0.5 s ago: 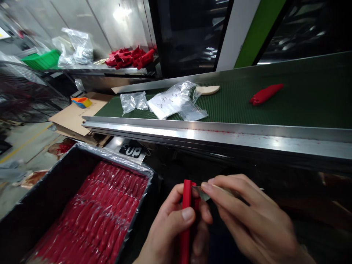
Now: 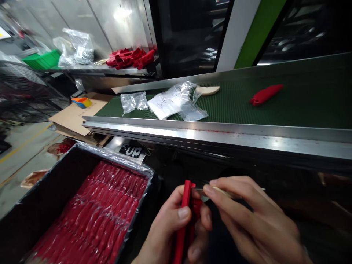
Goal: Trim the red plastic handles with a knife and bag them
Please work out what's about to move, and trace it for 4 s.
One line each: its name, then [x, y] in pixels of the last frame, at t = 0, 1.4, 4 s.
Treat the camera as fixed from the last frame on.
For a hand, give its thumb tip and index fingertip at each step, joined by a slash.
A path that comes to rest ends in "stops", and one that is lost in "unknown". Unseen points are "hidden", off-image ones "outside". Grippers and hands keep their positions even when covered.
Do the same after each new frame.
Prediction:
red plastic handle: [183, 220] [184, 222] [257, 153]
thin trimming knife: [228, 193] [230, 193] outside
left hand: [191, 204]/[201, 197] [187, 205]/[200, 205] [230, 144]/[229, 143]
right hand: [225, 204]/[205, 191] [227, 204]/[206, 195] [310, 171]/[308, 157]

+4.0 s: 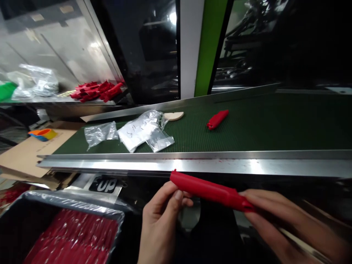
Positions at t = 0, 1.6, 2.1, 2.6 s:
red plastic handle: [210, 191] [198, 134] stops
red plastic handle: [218, 119] [220, 113] [245, 144] [206, 220]
thin trimming knife: [297, 241] hidden hidden outside
left hand: [183, 189]/[185, 185] [222, 118]/[218, 112] [259, 136]/[241, 118] [179, 219]/[183, 206]

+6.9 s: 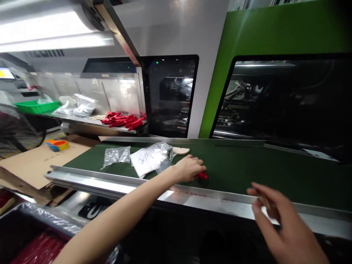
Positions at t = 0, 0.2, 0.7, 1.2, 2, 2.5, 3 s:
red plastic handle: [200, 175] [189, 157] [109, 235] [124, 211] [138, 188] [134, 218] outside
thin trimming knife: hidden [226, 171] [231, 182] stops
small clear plastic bag: hidden hidden [166, 173] [171, 155] [173, 158] [151, 206] outside
left hand: [199, 176]/[204, 174] [184, 161]/[189, 157] [114, 217]/[114, 210] unknown

